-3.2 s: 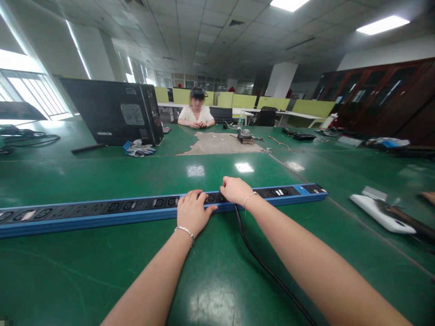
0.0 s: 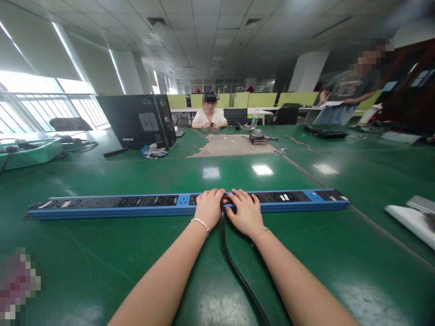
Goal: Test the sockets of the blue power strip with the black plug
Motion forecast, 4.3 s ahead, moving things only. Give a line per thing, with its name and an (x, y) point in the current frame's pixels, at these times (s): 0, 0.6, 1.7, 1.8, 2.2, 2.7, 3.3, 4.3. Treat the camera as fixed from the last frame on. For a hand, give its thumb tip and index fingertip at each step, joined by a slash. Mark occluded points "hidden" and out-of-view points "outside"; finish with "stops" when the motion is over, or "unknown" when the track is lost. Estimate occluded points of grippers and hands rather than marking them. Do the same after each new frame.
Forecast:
black plug with power cord: (224, 198) (185, 182) (184, 199) stops
left hand: (225, 200)/(226, 193) (191, 185)/(191, 178) (188, 201)/(190, 194) stops
right hand: (229, 207)/(226, 196) (228, 206)/(227, 198) (230, 206)/(230, 197) (230, 207)/(230, 197) (230, 208)/(228, 195) (229, 208)/(227, 197) (229, 209)/(228, 195) (216, 204)/(217, 195)

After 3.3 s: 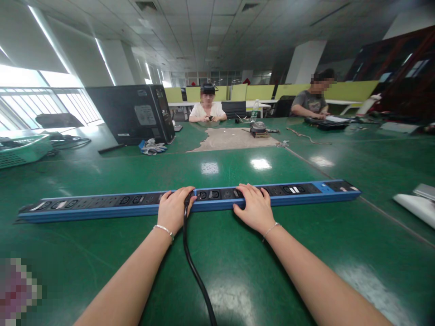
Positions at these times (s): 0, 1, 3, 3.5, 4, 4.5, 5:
black plug with power cord: (190, 195) (189, 195) (146, 198) stops
left hand: (195, 197)/(195, 189) (194, 195)/(194, 188) (152, 193)/(144, 199) stops
right hand: (237, 204)/(236, 189) (224, 200)/(224, 190) (224, 199)/(224, 190) (225, 199)/(224, 190) (225, 199)/(225, 190) (225, 199)/(225, 190) (224, 201)/(222, 191)

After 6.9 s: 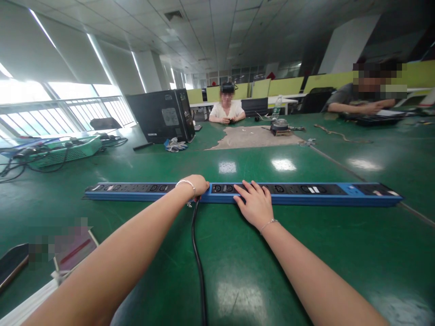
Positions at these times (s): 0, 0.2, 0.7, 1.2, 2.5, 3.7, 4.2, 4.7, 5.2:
black plug with power cord: (204, 187) (204, 187) (204, 188) (207, 188) (205, 188) (221, 159) (246, 184) (245, 185) (244, 189)
left hand: (210, 185)/(201, 199) (210, 186)/(202, 196) (211, 183)/(203, 191) (203, 197)/(200, 182) (198, 194)/(203, 185) (206, 196)/(203, 183) stops
right hand: (236, 196)/(235, 187) (236, 196)/(235, 187) (236, 196)/(235, 187) (234, 194)/(233, 189) (203, 187)/(205, 186) (220, 159)/(225, 160) (245, 182)/(247, 182) (242, 185)/(247, 188) (241, 187)/(245, 190)

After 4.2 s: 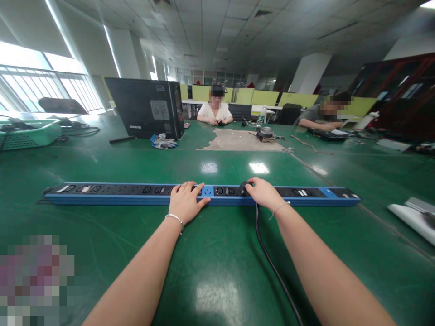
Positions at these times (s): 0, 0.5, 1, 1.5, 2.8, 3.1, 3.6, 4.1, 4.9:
black plug with power cord: (245, 187) (244, 188) (243, 192) (243, 189) (292, 176) (291, 189) (288, 190) (289, 190) (310, 189)
right hand: (247, 185)/(247, 185) (244, 188)/(247, 191) (244, 190)/(245, 193) (244, 190)/(245, 190) (299, 179)/(294, 176) (295, 186)/(293, 187) (288, 190)/(291, 190) (289, 190)/(290, 190) unknown

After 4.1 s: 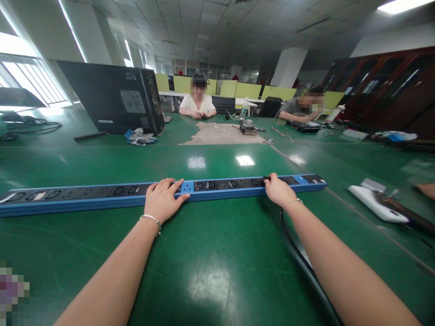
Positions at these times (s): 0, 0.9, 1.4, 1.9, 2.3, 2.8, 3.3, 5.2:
black plug with power cord: (267, 181) (285, 178) (295, 177) (295, 179) (294, 180) (294, 181) (294, 180) hidden

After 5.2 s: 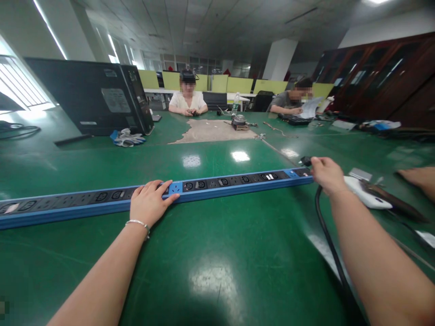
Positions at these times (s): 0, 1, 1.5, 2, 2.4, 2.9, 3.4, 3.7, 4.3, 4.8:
black plug with power cord: hidden (294, 172) (295, 173) (294, 171) (295, 173) (304, 164) (287, 171) stops

